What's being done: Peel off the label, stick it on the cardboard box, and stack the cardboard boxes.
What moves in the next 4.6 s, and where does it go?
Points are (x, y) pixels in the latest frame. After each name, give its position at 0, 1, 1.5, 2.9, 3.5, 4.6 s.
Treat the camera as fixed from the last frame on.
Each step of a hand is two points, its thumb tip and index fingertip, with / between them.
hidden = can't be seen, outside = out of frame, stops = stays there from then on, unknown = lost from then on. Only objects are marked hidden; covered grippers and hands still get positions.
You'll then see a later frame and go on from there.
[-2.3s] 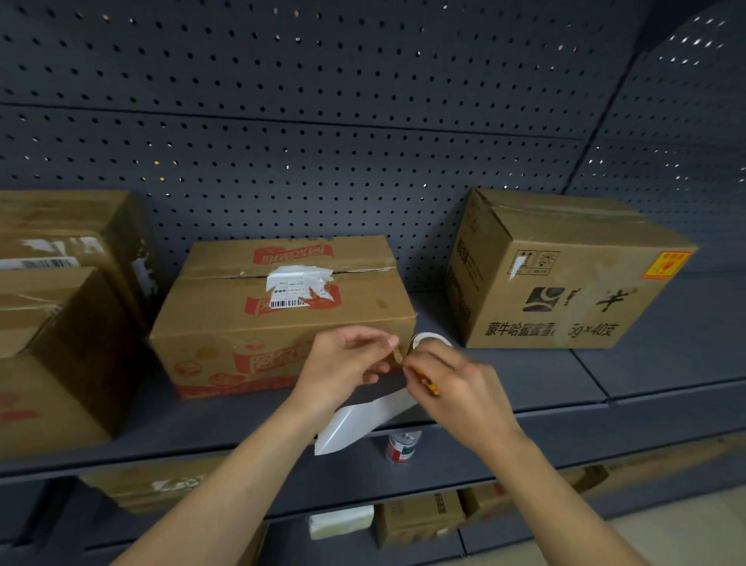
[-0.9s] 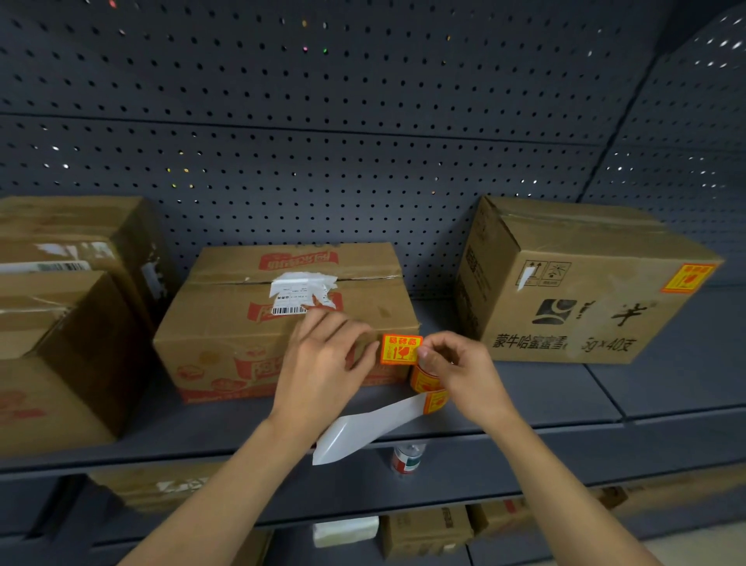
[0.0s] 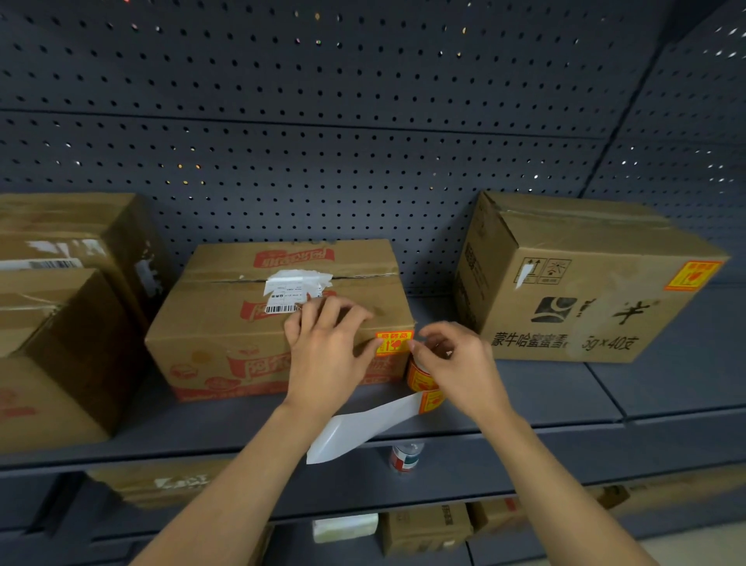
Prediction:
roll of yellow fragile labels with backing strip: (423, 371) (423, 371) (423, 371) (439, 370) (439, 367) (418, 379)
yellow fragile label: hidden hidden hidden (442, 405) (474, 393) (373, 336)
left hand: (377, 344)/(367, 320) (375, 359)/(364, 324) (425, 386)/(412, 379) (443, 410)/(442, 422) (421, 399)/(419, 412) (265, 339)/(244, 312)
right hand: (411, 344)/(417, 336) (403, 349)/(405, 323) (450, 393)/(446, 389) (450, 413)/(438, 404) (492, 391)/(484, 394) (392, 329)/(385, 315)

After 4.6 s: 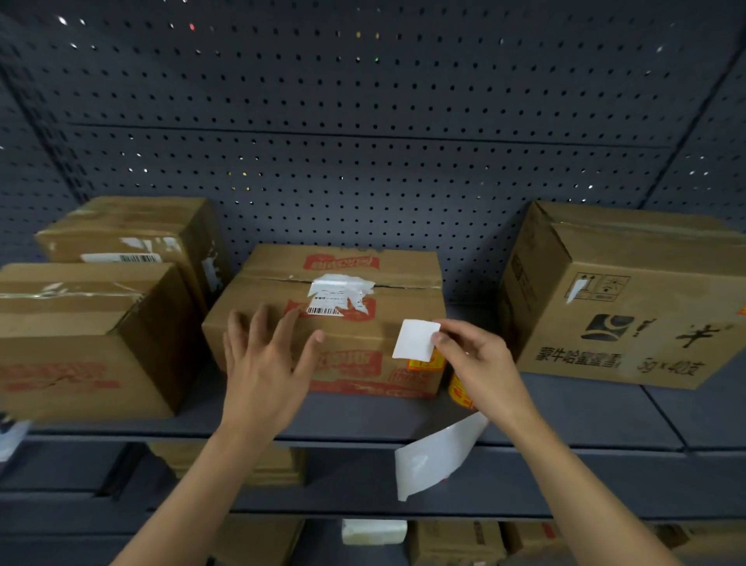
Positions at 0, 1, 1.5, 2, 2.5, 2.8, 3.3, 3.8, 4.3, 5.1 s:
cardboard box with red Chinese print and torn shipping label: (330, 315) (320, 334) (319, 352) (345, 367) (326, 356) (317, 362) (324, 364) (329, 366) (332, 367) (335, 346)
yellow fragile label: (427, 362) (399, 393) (341, 436) hidden hidden hidden hidden hidden hidden hidden
yellow fragile label: (416, 340) (431, 249) (431, 289) (438, 343) (407, 380) (399, 396) (433, 294) (401, 252) (398, 245) (457, 303)
left hand: (316, 335)/(295, 309) (330, 358)/(259, 330) (318, 365)/(271, 323) (295, 361)/(259, 315) (288, 333)/(285, 297) (284, 332)/(281, 300) (280, 332)/(254, 293) (258, 421)/(237, 364) (255, 419)/(243, 367) (214, 323)/(219, 309)
right hand: (436, 334)/(429, 319) (444, 253)/(442, 248) (449, 292)/(436, 298) (461, 346)/(447, 357) (433, 385)/(419, 381) (427, 403)/(411, 393) (451, 302)/(438, 306) (411, 257)/(411, 255) (406, 250)/(406, 248) (470, 305)/(467, 296)

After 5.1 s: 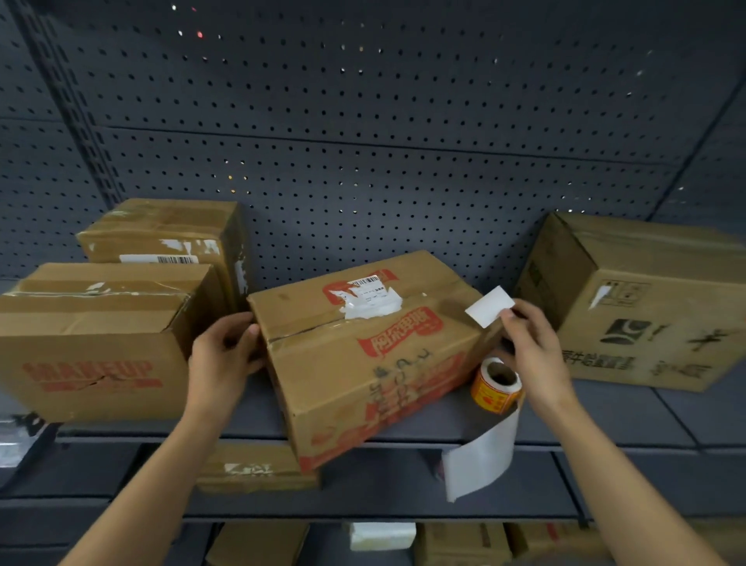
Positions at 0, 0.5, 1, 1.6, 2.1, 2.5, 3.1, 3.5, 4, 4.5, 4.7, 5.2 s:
cardboard box with red Chinese print and torn shipping label: (373, 348) (368, 336) (370, 325) stops
yellow fragile label: (490, 307) (472, 332) (450, 341) (346, 368) (326, 375) (297, 385) (279, 372) (282, 369) (286, 366) stops
left hand: (256, 324)/(258, 311) (293, 302)/(278, 277) (299, 307)/(301, 297) (335, 372)/(344, 379) (311, 375)/(317, 383) (282, 384)/(289, 386) (263, 381)/(245, 348) (271, 370)/(261, 344) (272, 369)/(263, 348) (272, 357)/(253, 313) (272, 357)/(272, 321) (276, 376)/(272, 325)
right hand: (503, 309)/(500, 300) (491, 333)/(490, 318) (476, 341)/(471, 333) (360, 388)/(364, 385) (357, 372)/(356, 368) (315, 388)/(315, 397) (295, 378)/(291, 383) (298, 375)/(293, 377) (298, 372)/(297, 370) (306, 354)/(315, 346) (300, 350)/(304, 332) (306, 358)/(307, 338)

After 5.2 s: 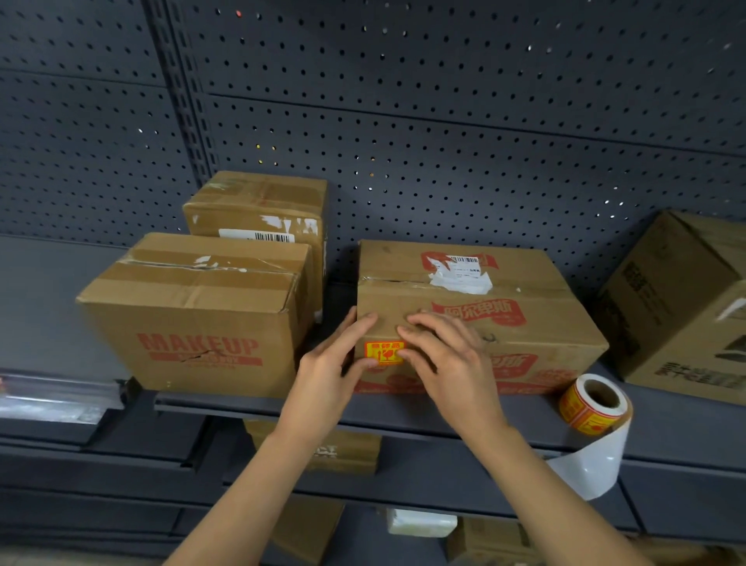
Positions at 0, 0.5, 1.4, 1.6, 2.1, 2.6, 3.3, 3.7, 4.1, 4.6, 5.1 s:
cardboard box with red Chinese print and torn shipping label: (473, 317) (473, 317) (457, 316) (466, 285) (584, 214) outside outside (744, 221) (707, 215) (713, 213) (693, 205)
yellow fragile label: (384, 351) (385, 351) (397, 349) (408, 339) (508, 289) outside outside outside outside outside outside
left hand: (374, 364)/(373, 312) (378, 365)/(375, 311) (387, 313)/(374, 303) (391, 300)/(374, 282) (506, 276)/(465, 215) outside/(707, 231) outside outside outside outside outside
right hand: (404, 349)/(405, 327) (401, 359)/(404, 329) (582, 317)/(576, 312) (623, 310)/(614, 295) outside outside outside outside outside outside outside

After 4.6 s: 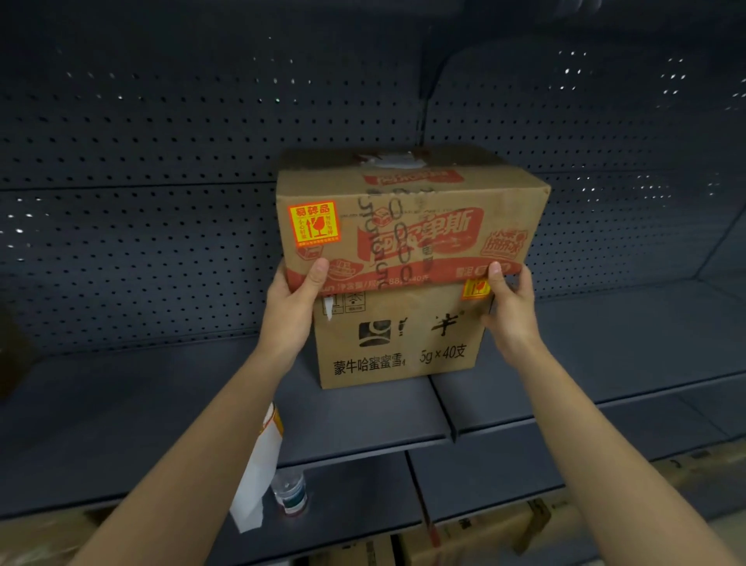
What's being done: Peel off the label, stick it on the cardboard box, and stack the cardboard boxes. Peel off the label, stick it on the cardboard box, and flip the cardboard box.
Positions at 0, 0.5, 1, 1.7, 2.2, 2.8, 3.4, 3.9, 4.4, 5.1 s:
MAKEUP cardboard box: outside outside outside outside outside outside (56, 378) (65, 371) (54, 372) (54, 372)
roll of yellow fragile labels with backing strip: (270, 422) (270, 422) (270, 422) (270, 422) (270, 422) (270, 422) (270, 422) (270, 422) (270, 422) (247, 421)
left hand: (329, 253)/(319, 247) (271, 285)/(269, 263) (46, 381)/(64, 368) outside outside outside outside (9, 409)/outside (106, 441)/(108, 446) (239, 468)/(233, 468)
right hand: (491, 258)/(495, 256) (414, 318)/(416, 345) (250, 407)/(227, 414) outside outside (8, 378)/(65, 345) (124, 374)/(157, 349) (142, 385)/(166, 347) (255, 406)/(245, 390) (234, 452)/(231, 421)

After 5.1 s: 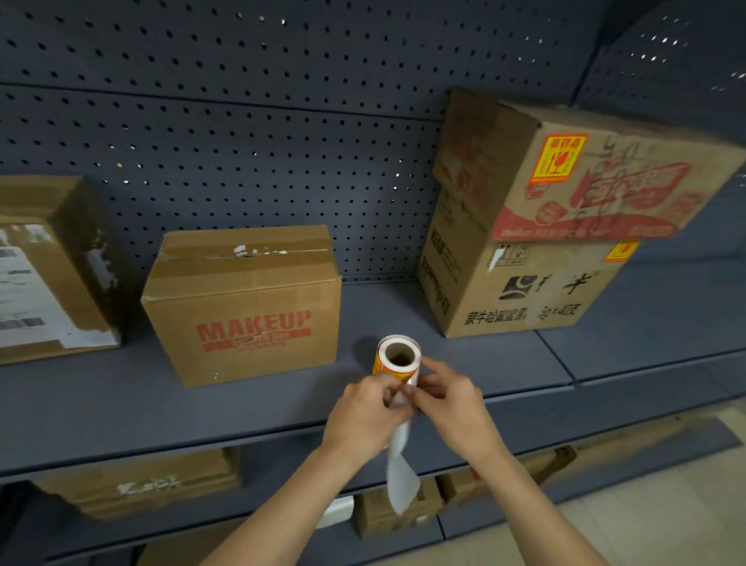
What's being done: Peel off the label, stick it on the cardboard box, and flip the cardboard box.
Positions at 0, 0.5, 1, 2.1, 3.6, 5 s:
roll of yellow fragile labels with backing strip: (396, 362) (377, 362) (381, 359) (383, 355) (371, 372) (371, 372)
yellow fragile label: hidden hidden (387, 377) (420, 370) (310, 328) (314, 304)
left hand: (413, 404)/(406, 404) (361, 387)/(383, 384) (375, 381)/(386, 391) (374, 378)/(387, 377) (287, 326)/(292, 323) (296, 301)/(272, 279)
right hand: (407, 389)/(405, 360) (406, 378)/(394, 351) (382, 389)/(391, 380) (437, 370)/(431, 373) (340, 326)/(340, 321) (332, 304)/(331, 308)

